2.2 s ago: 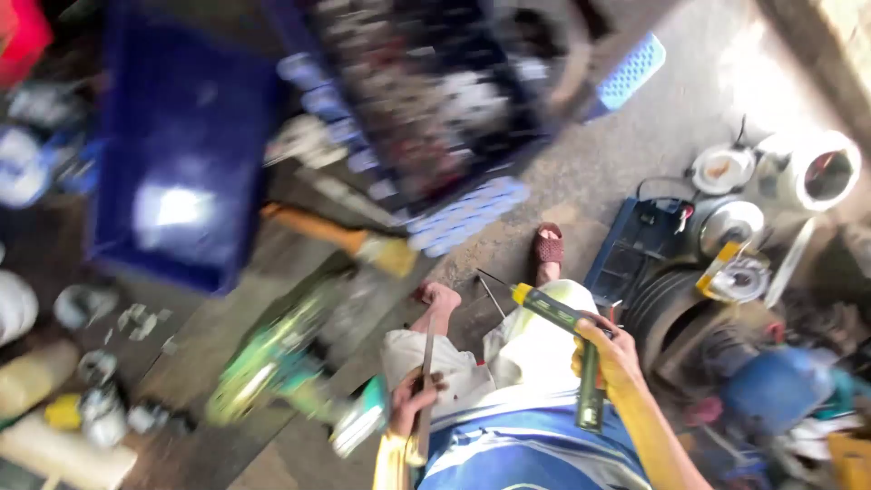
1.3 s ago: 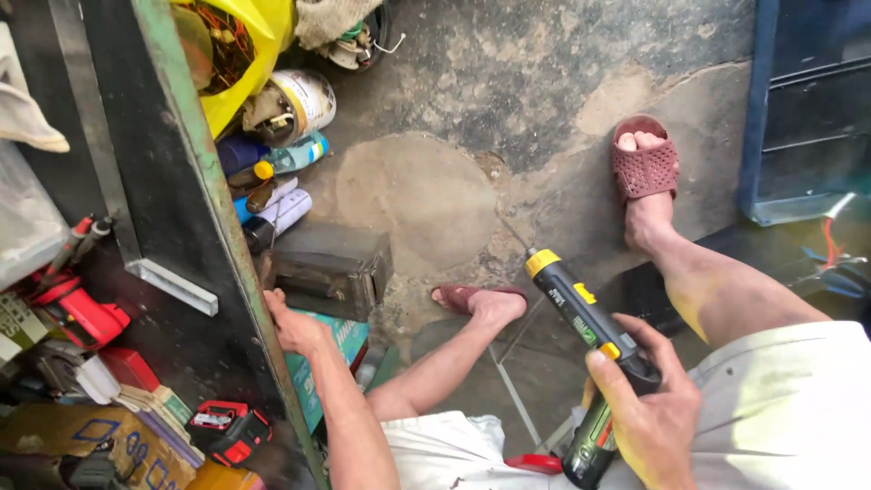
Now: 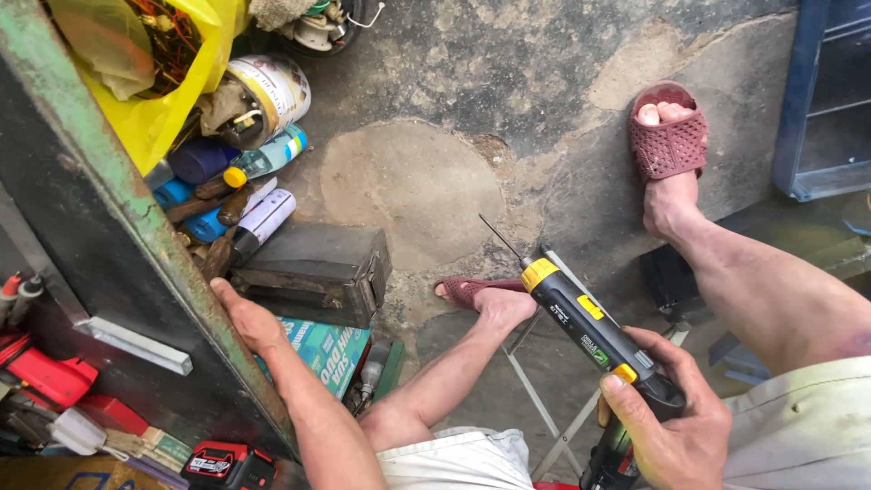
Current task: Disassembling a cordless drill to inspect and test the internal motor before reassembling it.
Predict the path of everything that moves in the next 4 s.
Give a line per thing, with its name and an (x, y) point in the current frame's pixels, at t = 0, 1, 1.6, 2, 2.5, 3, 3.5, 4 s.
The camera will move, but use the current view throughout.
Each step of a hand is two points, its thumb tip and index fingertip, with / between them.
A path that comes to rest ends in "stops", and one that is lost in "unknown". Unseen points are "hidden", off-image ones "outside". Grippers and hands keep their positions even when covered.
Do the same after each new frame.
black and yellow electric screwdriver: (588, 324) outside hidden outside outside outside outside outside
left hand: (222, 290)/(214, 288) (408, 402)/(455, 380) unknown
right hand: (606, 374)/(627, 333) outside unknown

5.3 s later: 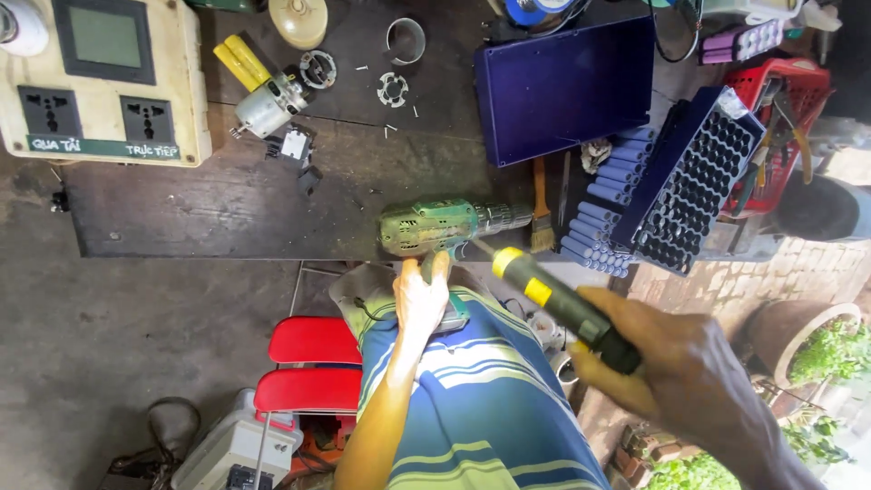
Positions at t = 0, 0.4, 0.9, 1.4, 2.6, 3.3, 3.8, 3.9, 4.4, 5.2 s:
black and yellow electric screwdriver: (558, 301) (562, 295) (558, 300) (574, 286) (525, 257) (555, 318) stops
right hand: (576, 362)/(577, 302) (577, 339)/(585, 296) (567, 344)/(580, 302) (591, 321)/(591, 293) (533, 302)/(561, 269) (568, 360)/(576, 313) (571, 359)/(580, 311) (570, 358)/(579, 310) (570, 365)/(581, 316) (573, 361)/(587, 311)

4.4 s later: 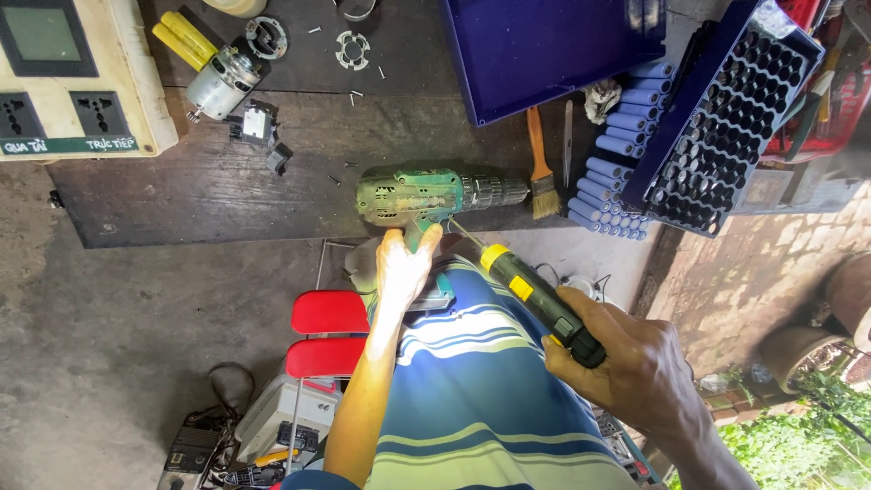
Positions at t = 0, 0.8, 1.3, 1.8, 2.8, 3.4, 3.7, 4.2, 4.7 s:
black and yellow electric screwdriver: (536, 298) (546, 295) (545, 295) (519, 267) (500, 269) (503, 284) (516, 336) (503, 350) (503, 349)
left hand: (434, 227)/(410, 242) (434, 227)/(411, 246) (433, 227)/(410, 246) (433, 226)/(409, 245) (436, 228)/(414, 247) (432, 269)/(415, 239) stops
right hand: (550, 345)/(562, 291) (558, 340)/(573, 285) (556, 341)/(568, 287) (526, 319)/(543, 258) (512, 323)/(527, 257) (515, 342)/(524, 271) (528, 388)/(544, 327) (509, 392)/(524, 345) (511, 390)/(525, 341)

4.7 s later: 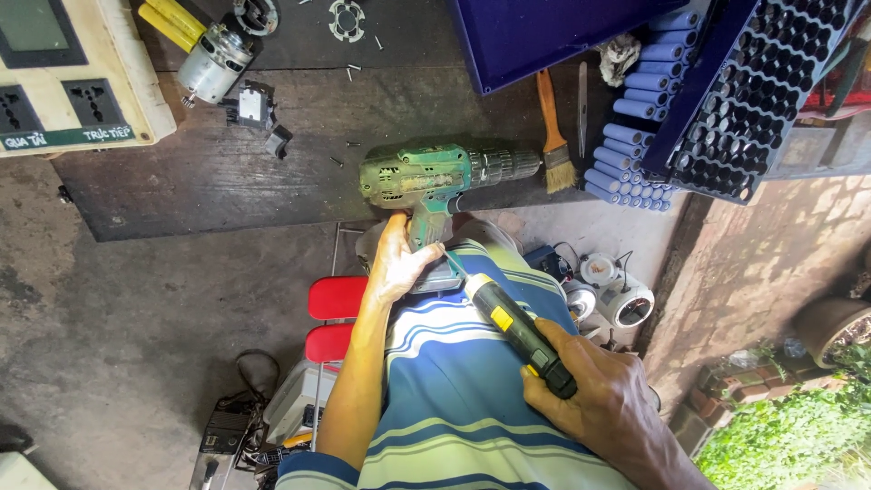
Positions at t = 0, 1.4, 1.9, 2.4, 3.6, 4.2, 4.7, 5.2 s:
black and yellow electric screwdriver: (516, 329) (494, 313) (500, 334) (498, 334) (475, 310) (501, 237) stops
left hand: (441, 246)/(424, 221) (448, 246)/(435, 218) (448, 244)/(441, 224) (446, 244)/(441, 223) (447, 241)/(443, 218) (419, 200)/(406, 209) (418, 201)/(404, 193) (418, 200)/(405, 195)
right hand: (526, 371)/(539, 320) (500, 371)/(514, 302) (513, 383)/(527, 321) (509, 385)/(522, 321) (480, 364)/(496, 299) (511, 291)/(523, 227) stops

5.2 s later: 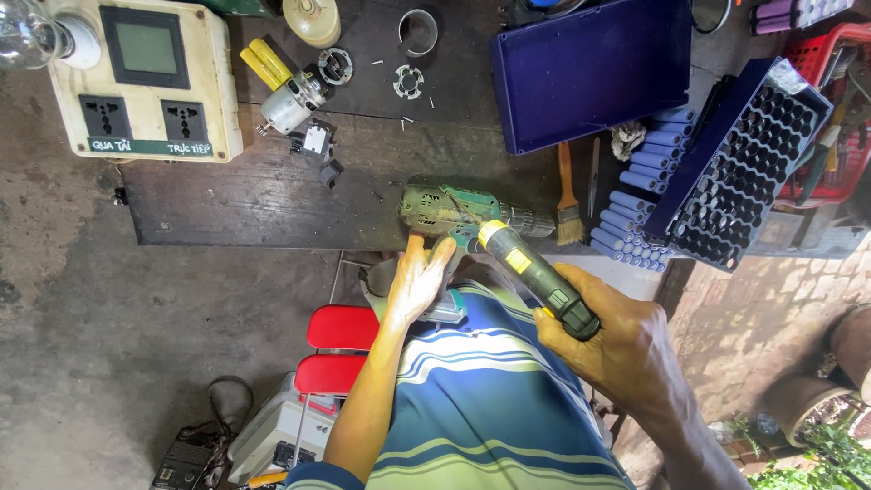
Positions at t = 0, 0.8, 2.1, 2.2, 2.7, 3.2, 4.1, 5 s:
black and yellow electric screwdriver: (536, 274) (522, 287) (547, 261) (537, 255) (531, 217) (541, 293) (508, 298) (471, 265)
left hand: (448, 239)/(429, 234) (447, 242)/(430, 231) (449, 241)/(429, 234) (448, 241)/(433, 231) (448, 242)/(431, 236) (455, 227)/(437, 195) (449, 216)/(447, 200) (450, 244)/(435, 191)
right hand: (539, 321)/(550, 269) (528, 331)/(546, 282) (552, 303)/(563, 259) (546, 296)/(553, 249) (541, 256)/(552, 211) (545, 340)/(565, 295) (510, 343)/(532, 294) (472, 311)/(499, 260)

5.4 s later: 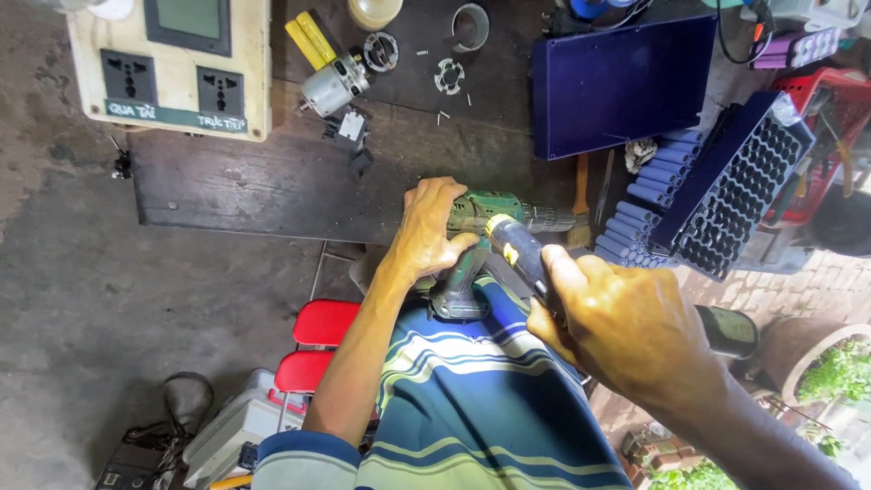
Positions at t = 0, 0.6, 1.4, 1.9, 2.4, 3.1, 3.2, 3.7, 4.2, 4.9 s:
black and yellow electric screwdriver: (527, 259) (528, 326) (508, 318) (484, 304) (482, 302) (574, 377) (564, 357) (534, 278) (544, 266) (558, 249)
green cordless drill: (476, 222) (482, 225) (484, 227) (485, 226) (483, 226) (487, 228) (488, 228) (488, 227) (447, 205) (428, 239)
left hand: (475, 242)/(465, 189) (465, 229)/(438, 192) (465, 231)/(450, 196) (464, 231)/(447, 195) (462, 230)/(446, 195) (461, 228)/(450, 194) (463, 226)/(449, 193) (481, 228)/(457, 199) (471, 280)/(460, 257) (459, 296)/(462, 280)
right hand: (533, 304)/(553, 255) (534, 374)/(554, 323) (510, 377)/(527, 321) (497, 362)/(513, 303) (495, 350)/(509, 296) (583, 409)/(580, 385) (570, 385)/(562, 366) (521, 246)/(523, 258) (533, 194)/(535, 190) (449, 321)/(473, 268)

